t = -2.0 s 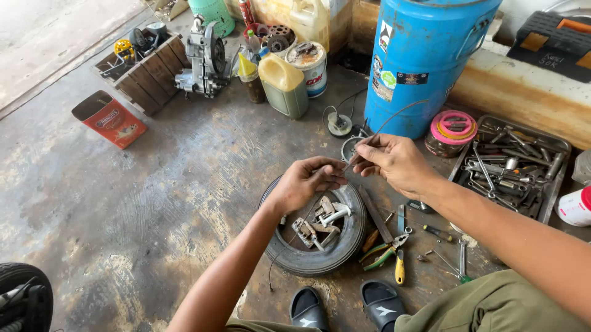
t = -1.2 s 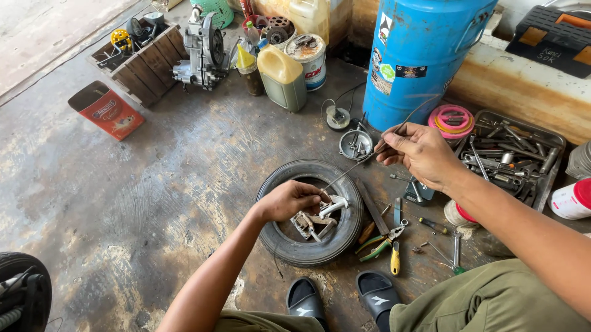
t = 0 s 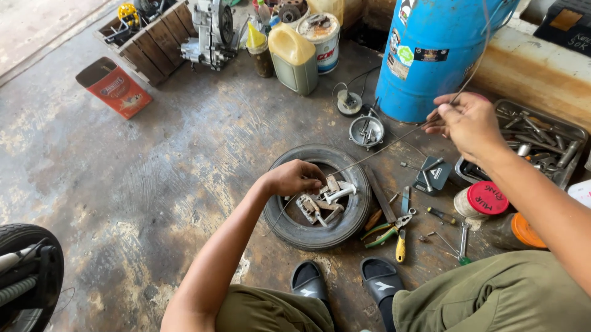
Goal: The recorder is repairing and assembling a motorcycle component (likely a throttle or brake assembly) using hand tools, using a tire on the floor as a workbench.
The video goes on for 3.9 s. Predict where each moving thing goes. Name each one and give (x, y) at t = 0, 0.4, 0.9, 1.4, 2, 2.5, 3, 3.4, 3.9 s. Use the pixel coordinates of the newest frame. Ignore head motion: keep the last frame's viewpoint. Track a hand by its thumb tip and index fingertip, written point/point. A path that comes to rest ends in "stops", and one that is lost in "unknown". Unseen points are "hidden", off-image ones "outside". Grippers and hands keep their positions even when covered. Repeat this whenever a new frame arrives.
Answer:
thin steel cable: (397, 139) (405, 141) (401, 146) (408, 143) (386, 179) (361, 175) (360, 170) (345, 158) (256, 133)
left hand: (319, 187)/(324, 185) (315, 186)/(315, 190) (315, 184)/(316, 188) (308, 186)/(309, 189) (286, 186)/(288, 185) (257, 180)/(261, 184) (259, 189)/(260, 190) (282, 193)/(281, 196) (268, 189)/(273, 187)
right hand: (441, 108)/(436, 103) (453, 103)/(447, 97) (456, 105)/(450, 99) (450, 108)/(445, 105) (417, 146)/(419, 138) (373, 151)/(378, 150) (379, 148)/(376, 147) (387, 89)/(384, 91) (245, 100)/(252, 104)

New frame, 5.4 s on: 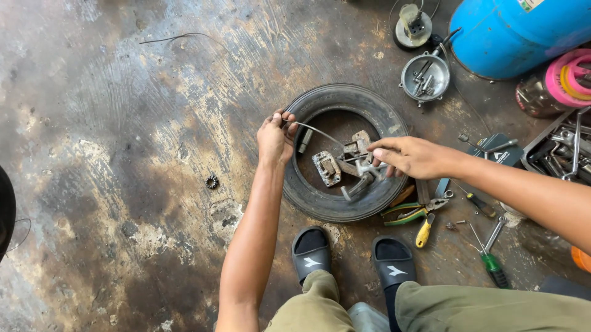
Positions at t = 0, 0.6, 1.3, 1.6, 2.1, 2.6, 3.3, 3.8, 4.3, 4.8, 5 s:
thin steel cable: (268, 106) (263, 64) (251, 80) (254, 88) (260, 86) (265, 72) (242, 109) (252, 97) (249, 120) (240, 113) (241, 119)
silver pedal lever with mounting bracket: (367, 155) (377, 128) (370, 121) (384, 123) (385, 132) (385, 134) (383, 134) (381, 138) stops
small metal pin: (461, 221) hidden hidden hidden hidden hidden hidden hidden hidden hidden (394, 176)
left hand: (273, 114)/(278, 111) (354, 124)/(356, 102) (344, 106)/(344, 96) (359, 120)/(361, 111) (372, 135)/(374, 129) (372, 137)/(374, 132) (374, 138)/(375, 133) (373, 142)/(376, 133) (371, 145)/(373, 136) (375, 139)/(375, 132) (374, 138)/(375, 132)
right hand: (380, 150)/(369, 149) (385, 122)/(383, 106) (393, 133)/(398, 126) (413, 138)/(418, 135) (421, 144)/(422, 142) (421, 145)/(420, 138) (418, 146)/(418, 138) (422, 152)/(424, 128) (448, 212)/(450, 203) (428, 197)/(429, 191) (397, 179)/(399, 173)

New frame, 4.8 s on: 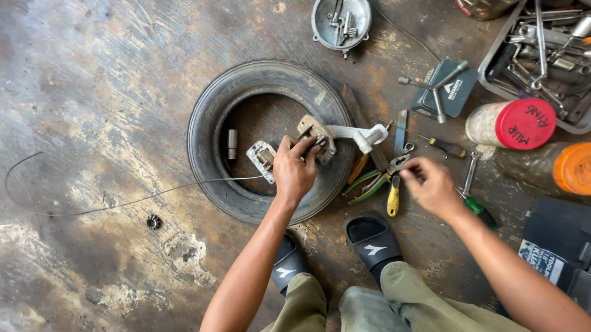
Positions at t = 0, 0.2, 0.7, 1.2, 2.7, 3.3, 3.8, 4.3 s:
thin steel cable: (143, 199) (149, 204) (133, 204) (139, 205) (159, 218) (170, 213) stops
silver pedal lever with mounting bracket: (328, 135) (327, 135) (325, 132) (323, 131) (339, 138) (339, 124) stops
small metal pin: hidden (351, 184) (322, 150) (324, 147) (344, 136) (347, 117) (359, 128) (359, 113)
left hand: (317, 149)/(314, 140) (316, 147)/(314, 139) (315, 148)/(314, 137) (318, 147)/(316, 138) (314, 130)/(307, 131) (318, 128)/(308, 119) stops
right hand: (403, 177)/(403, 170) (356, 185)/(355, 178) (324, 152)/(326, 149) (324, 150)/(328, 149) (344, 135)/(349, 133) (347, 118)/(350, 116) (354, 124)/(368, 122) (360, 111)/(366, 113)

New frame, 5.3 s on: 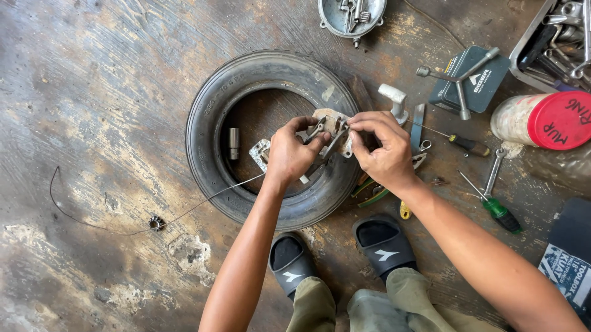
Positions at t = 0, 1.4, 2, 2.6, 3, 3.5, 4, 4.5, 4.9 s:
thin steel cable: (166, 224) (182, 217) (184, 221) (185, 223) (185, 223) (186, 224) (189, 231) (251, 214) (344, 148)
silver pedal lever with mounting bracket: (344, 127) (341, 127) (339, 129) (341, 129) (340, 130) (347, 128) (345, 137) (350, 148) (355, 158)
small metal pin: (348, 124) (347, 131) (345, 136) (346, 137) (343, 140) hidden hidden hidden hidden
left hand: (327, 137)/(315, 123) (324, 138)/(322, 129) (300, 144)/(299, 135) (297, 149)/(296, 142) (320, 164)/(309, 155) (317, 155)/(313, 146) (314, 155)/(311, 150) (407, 131)/(402, 95) (269, 178)/(255, 155)
right hand: (350, 129)/(351, 127) (351, 132)/(350, 133) (350, 136)/(349, 138) (351, 137)/(350, 139) (351, 141)/(348, 138) (357, 175)/(346, 164) (414, 142)/(409, 131) (342, 130)/(339, 122) outside/(573, 87)

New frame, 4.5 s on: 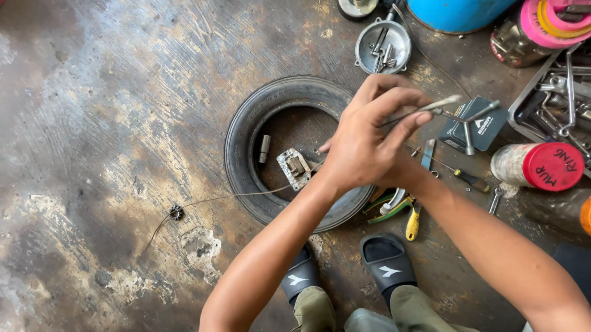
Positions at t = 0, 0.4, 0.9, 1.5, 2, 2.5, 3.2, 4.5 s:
thin steel cable: (282, 189) (364, 151) (363, 176) (422, 199) (462, 237) (457, 256) (433, 251) (432, 248)
silver pedal lever with mounting bracket: (366, 155) (371, 161) (371, 161) (371, 161) (368, 161) (380, 153) (382, 143) (381, 140)
left hand: (427, 122)/(425, 98) (290, 174)/(280, 153) (316, 178)/(313, 176) (421, 216)/(415, 216) (339, 174)/(327, 150) (345, 156)/(340, 158) (345, 141)/(347, 133) (345, 138)/(341, 140)
right hand: (365, 136)/(362, 130) (571, 106)/(542, 118) (509, 197)/(494, 195) (354, 100)/(343, 87) (428, 159)/(416, 139) (427, 165)/(414, 157) (416, 154)/(405, 145) (398, 164)/(390, 156)

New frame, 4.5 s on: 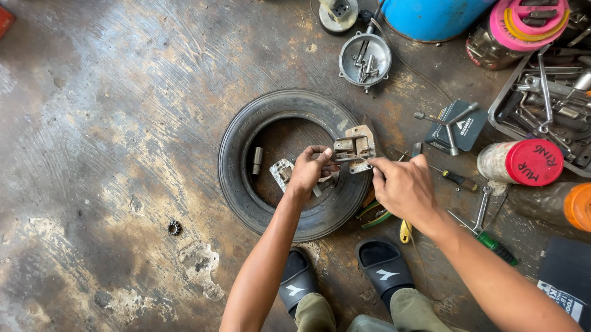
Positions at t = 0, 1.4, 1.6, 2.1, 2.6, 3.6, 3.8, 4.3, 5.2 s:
thin steel cable: (416, 251) (410, 228) (402, 223) (385, 207) (331, 181) (319, 166) (315, 169) (225, 168) (182, 187)
silver pedal lever with mounting bracket: (365, 150) (339, 160) (336, 167) (332, 171) (334, 186) (343, 171) (337, 174) (364, 176) (346, 171)
left hand: (330, 150)/(327, 152) (277, 163)/(275, 172) (265, 165)/(263, 173) (256, 166)/(255, 172) (183, 193)/(180, 199) (298, 173)/(297, 153) (280, 166)/(289, 165) (169, 183)/(179, 178) (303, 173)/(308, 166)
right hand: (379, 171)/(371, 164) (381, 183)/(386, 180) (376, 183)/(382, 184) (377, 177)/(385, 186) (381, 194)/(398, 194) (372, 199)/(383, 200) (371, 195)/(378, 200) (398, 198)/(405, 202) (372, 208)/(381, 197)

